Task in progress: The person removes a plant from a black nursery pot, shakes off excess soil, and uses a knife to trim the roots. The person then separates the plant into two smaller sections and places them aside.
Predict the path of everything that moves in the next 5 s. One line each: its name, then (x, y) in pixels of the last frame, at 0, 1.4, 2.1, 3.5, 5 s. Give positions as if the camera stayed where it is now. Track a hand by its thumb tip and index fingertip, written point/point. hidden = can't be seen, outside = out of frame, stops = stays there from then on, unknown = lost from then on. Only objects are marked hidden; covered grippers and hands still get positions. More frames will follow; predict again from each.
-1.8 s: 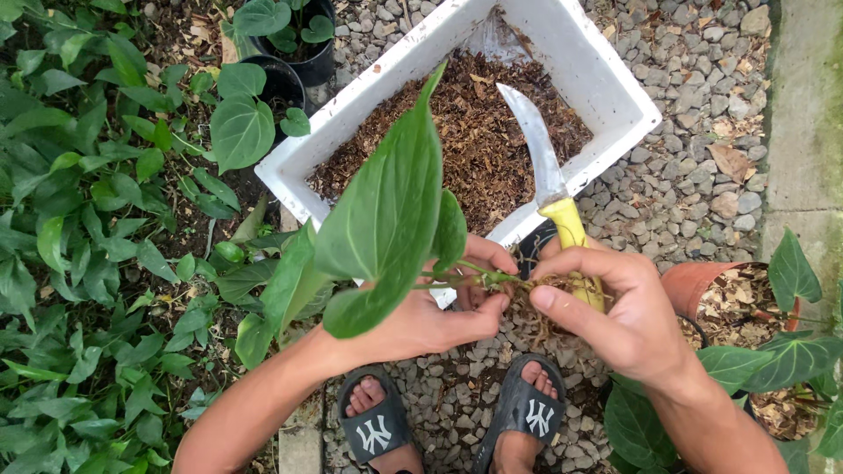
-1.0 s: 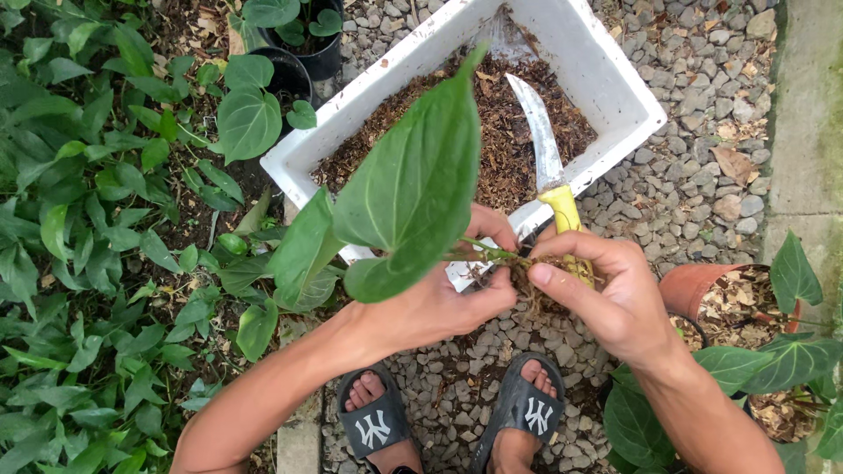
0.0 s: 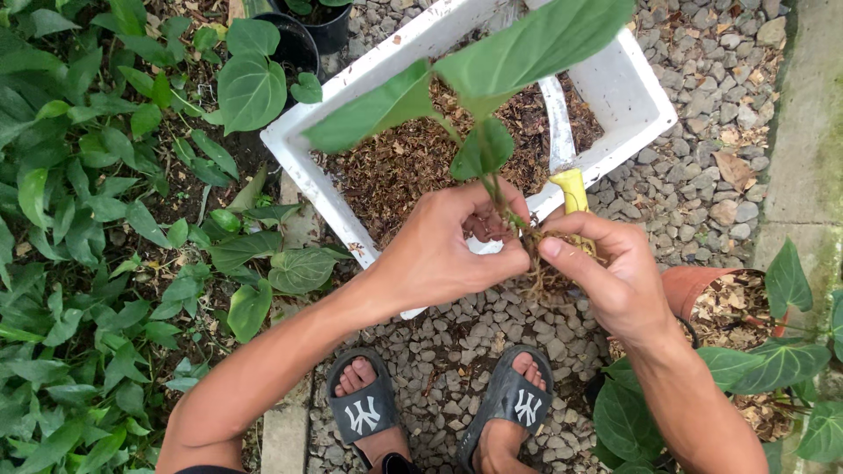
bare-root plant with heart-shaped leaves: (477, 147) (446, 165) (468, 170) (426, 275) (436, 233)
curved knife with yellow handle: (562, 161) (576, 155) (605, 155) (613, 192) (577, 158)
left hand: (521, 254)/(519, 220) (509, 261)/(517, 221) (511, 266)/(519, 226) (507, 293)/(523, 260) (475, 240)/(487, 210)
right hand: (550, 249)/(539, 242) (545, 251)/(541, 237) (552, 257)/(552, 243) (529, 289)/(539, 268) (521, 247)/(526, 224)

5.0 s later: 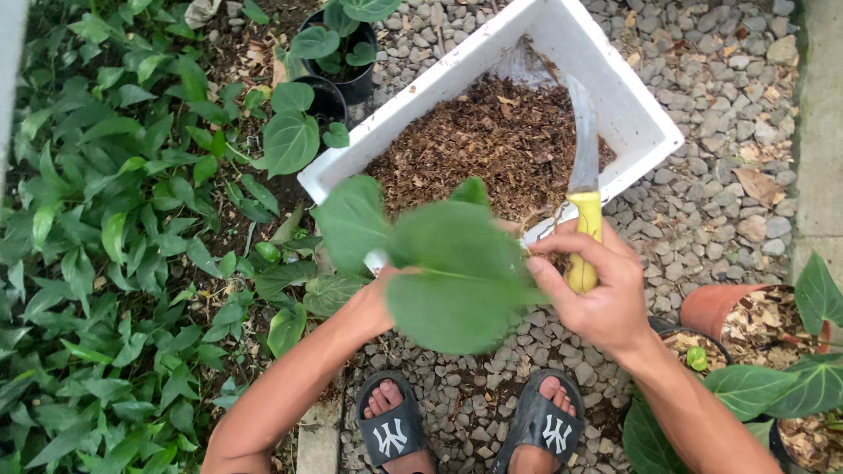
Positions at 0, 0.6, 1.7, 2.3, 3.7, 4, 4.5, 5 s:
bare-root plant with heart-shaped leaves: (454, 257) (438, 245) (450, 248) (408, 188) (444, 260) (451, 276) (456, 287) (452, 276)
curved knife with yellow handle: (584, 182) (608, 192) (612, 186) (682, 220) (600, 309) (635, 291) (641, 290) (639, 285)
left hand: (490, 262)/(501, 234) (501, 261)/(518, 244) (509, 262)/(518, 239) (454, 196)/(471, 190) (500, 259)/(504, 241) (508, 276)/(516, 266) (516, 288)/(522, 271) (508, 276)/(516, 260)
right hand: (536, 267)/(539, 246) (546, 283)/(554, 260) (553, 280)/(559, 256) (672, 275)/(715, 220) (558, 306)/(575, 274) (578, 282)/(597, 263) (580, 294)/(595, 267) (581, 296)/(595, 264)

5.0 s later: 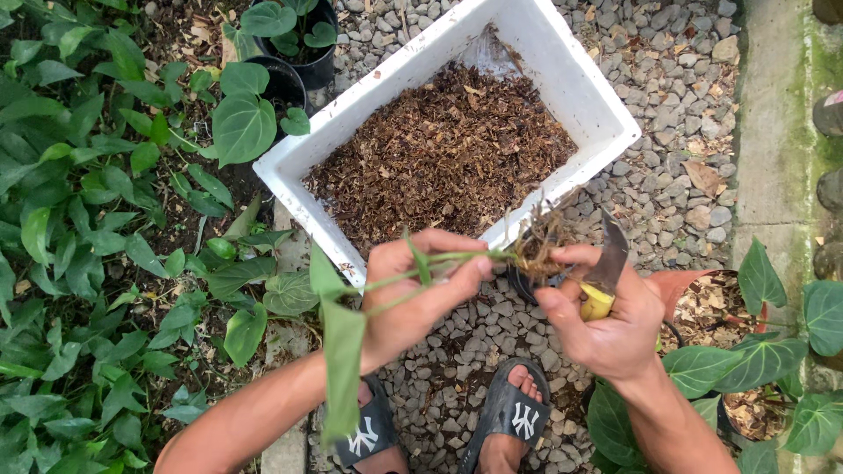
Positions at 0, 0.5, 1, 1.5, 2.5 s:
bare-root plant with heart-shaped leaves: (421, 270) (407, 234) (420, 244) (422, 239) (405, 253)
curved knife with yellow handle: (605, 274) (623, 286) (626, 258) (636, 249) (617, 308)
left hand: (478, 269)/(487, 252) (461, 232)/(474, 230) (475, 245)/(485, 246) (473, 242)/(485, 245) (463, 243)/(469, 234)
right hand: (550, 287)/(563, 254) (561, 281)/(585, 247) (564, 258)/(579, 244) (580, 258)/(579, 248) (628, 311)/(607, 258)

